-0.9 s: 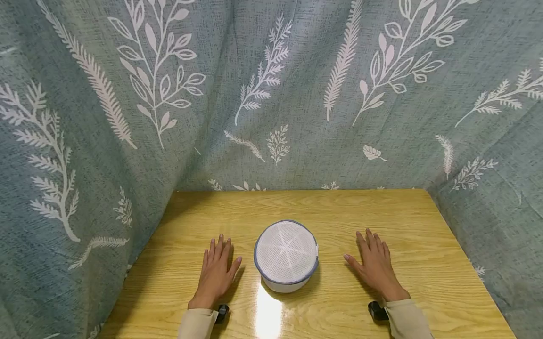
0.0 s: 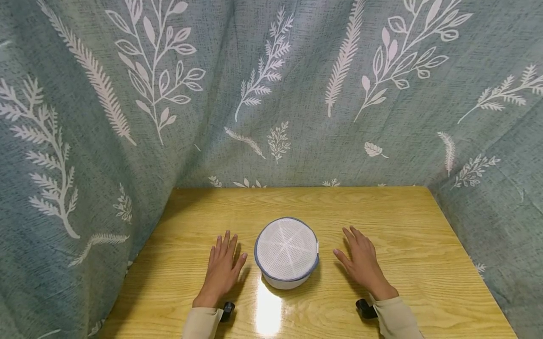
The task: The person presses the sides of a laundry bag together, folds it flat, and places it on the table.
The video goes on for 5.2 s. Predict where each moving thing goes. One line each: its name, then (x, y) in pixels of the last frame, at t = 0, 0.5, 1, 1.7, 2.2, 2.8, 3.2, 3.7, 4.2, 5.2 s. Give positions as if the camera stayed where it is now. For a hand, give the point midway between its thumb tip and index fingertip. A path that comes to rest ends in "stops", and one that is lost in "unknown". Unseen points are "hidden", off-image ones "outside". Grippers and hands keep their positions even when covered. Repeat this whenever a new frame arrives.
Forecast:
right hand: (332, 239) (324, 237) (315, 235) (306, 237) (301, 240) (301, 243) (301, 245) stops

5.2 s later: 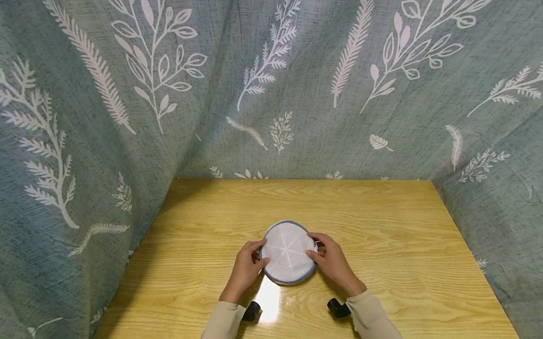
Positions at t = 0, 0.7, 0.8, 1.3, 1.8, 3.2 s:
left hand: (261, 248) (270, 249) (274, 252) (280, 263) (280, 263) (281, 267)
right hand: (300, 242) (295, 244) (289, 248) (283, 265) stops

